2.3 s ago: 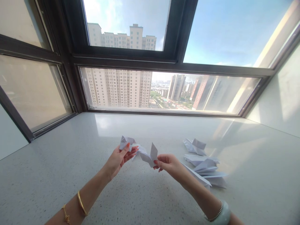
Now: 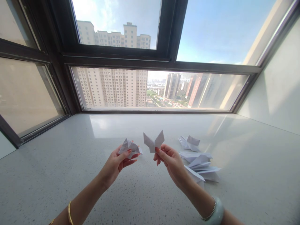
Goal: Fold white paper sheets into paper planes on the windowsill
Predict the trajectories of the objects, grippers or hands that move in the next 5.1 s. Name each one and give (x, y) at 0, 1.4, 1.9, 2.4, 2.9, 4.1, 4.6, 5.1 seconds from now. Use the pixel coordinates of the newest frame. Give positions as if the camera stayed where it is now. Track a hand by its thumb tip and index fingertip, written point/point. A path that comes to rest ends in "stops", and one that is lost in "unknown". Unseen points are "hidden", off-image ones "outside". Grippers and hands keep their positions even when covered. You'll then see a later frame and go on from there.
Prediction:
bunch of white origami butterflies: (129, 149) (137, 158) (107, 139) (112, 140) (112, 142) (133, 159) stops
white origami butterfly: (154, 142) (138, 158) hidden hidden hidden hidden hidden hidden
white origami butterfly: (139, 151) (139, 151) (139, 151) (128, 153) (144, 173) (145, 151) (141, 152) (143, 153)
left hand: (132, 151)/(134, 144) (144, 164)/(149, 167) (114, 139)/(116, 137) (117, 141)/(119, 139) (118, 142)/(119, 140) (140, 161)/(143, 160) (143, 163)/(146, 163) (140, 161)/(145, 162)
right hand: (157, 148)/(156, 154) (141, 164)/(143, 172) (146, 156)/(143, 154) (134, 153)/(127, 145) (145, 167)/(143, 162) (146, 156)/(146, 159) stops

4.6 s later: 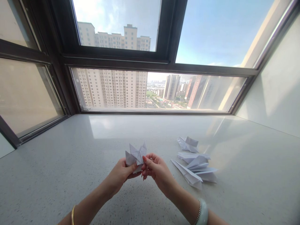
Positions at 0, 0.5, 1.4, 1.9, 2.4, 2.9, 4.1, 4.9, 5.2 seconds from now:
bunch of white origami butterflies: (134, 159) (134, 159) (135, 158) (136, 160) (138, 165) (134, 159) (130, 155) stops
small folded white paper pieces: (188, 144) (188, 144) (188, 144) (188, 144) (188, 144) (188, 144) (176, 136) stops
left hand: (142, 163)/(145, 164) (139, 161)/(143, 162) (140, 162)/(148, 166) (140, 159)/(146, 160) (145, 167)/(149, 168) (139, 159)/(142, 159) (136, 156)/(138, 156) stops
right hand: (144, 156)/(145, 161) (145, 156)/(146, 160) (138, 164)/(142, 170) (143, 158)/(144, 154) (143, 158)/(146, 163) (145, 157)/(145, 148) (173, 139)/(175, 133) (192, 154)/(186, 147) (198, 158)/(188, 149)

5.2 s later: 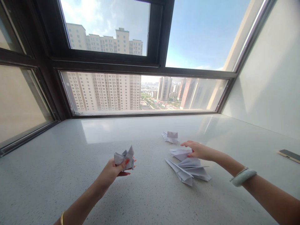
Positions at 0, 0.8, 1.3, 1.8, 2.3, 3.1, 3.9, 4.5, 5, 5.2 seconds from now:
bunch of white origami butterflies: (125, 159) (125, 159) (124, 159) (125, 160) (135, 167) (189, 206) (209, 203) (214, 201) (217, 202) (221, 203)
left hand: (131, 160)/(133, 158) (131, 160)/(134, 160) (131, 160)/(133, 160) (132, 160)/(134, 160) (139, 167)/(144, 164) (147, 190)/(154, 181) (138, 178)/(145, 171) stops
right hand: (190, 156)/(180, 148) (183, 155)/(175, 147) (179, 146)/(177, 145) (191, 159)/(187, 161) (154, 176)/(150, 165) (193, 212)/(184, 204) (212, 207)/(207, 190) (216, 203)/(209, 183) (206, 207)/(202, 186) (206, 204)/(204, 182)

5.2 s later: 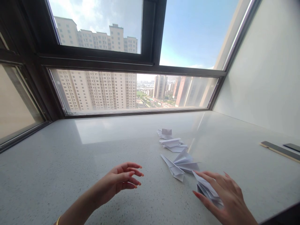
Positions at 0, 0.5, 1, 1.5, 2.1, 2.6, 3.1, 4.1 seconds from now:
pointed white paper plane: (174, 169) (173, 169) (186, 161) (187, 167) stops
left hand: (134, 174)/(140, 169) (133, 173)/(139, 167) (133, 173)/(139, 168) (133, 174)/(140, 168) (131, 170)/(134, 166) (119, 164)/(119, 162) (122, 166)/(123, 162) (123, 167)/(124, 164)
right hand: (197, 194)/(195, 175) (181, 163)/(183, 168) (196, 151)/(194, 151) (210, 177)/(203, 169) (144, 178)/(138, 164) (124, 177)/(124, 162) stops

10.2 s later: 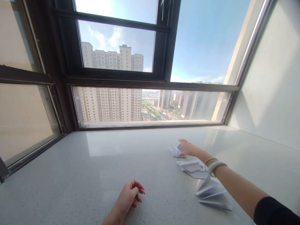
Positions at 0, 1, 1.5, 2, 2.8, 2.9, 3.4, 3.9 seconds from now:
left hand: (138, 193)/(143, 190) (138, 195)/(142, 194) (138, 193)/(138, 195) (139, 197)/(140, 199) (140, 197)/(142, 197) (140, 194)/(141, 194) (140, 194)/(141, 193) (141, 198)/(143, 196)
right hand: (181, 157)/(176, 142) (197, 173)/(187, 166) (196, 168)/(189, 161) (199, 168)/(193, 163) (160, 215)/(152, 185) (152, 212)/(146, 181) (197, 162)/(194, 156) unknown

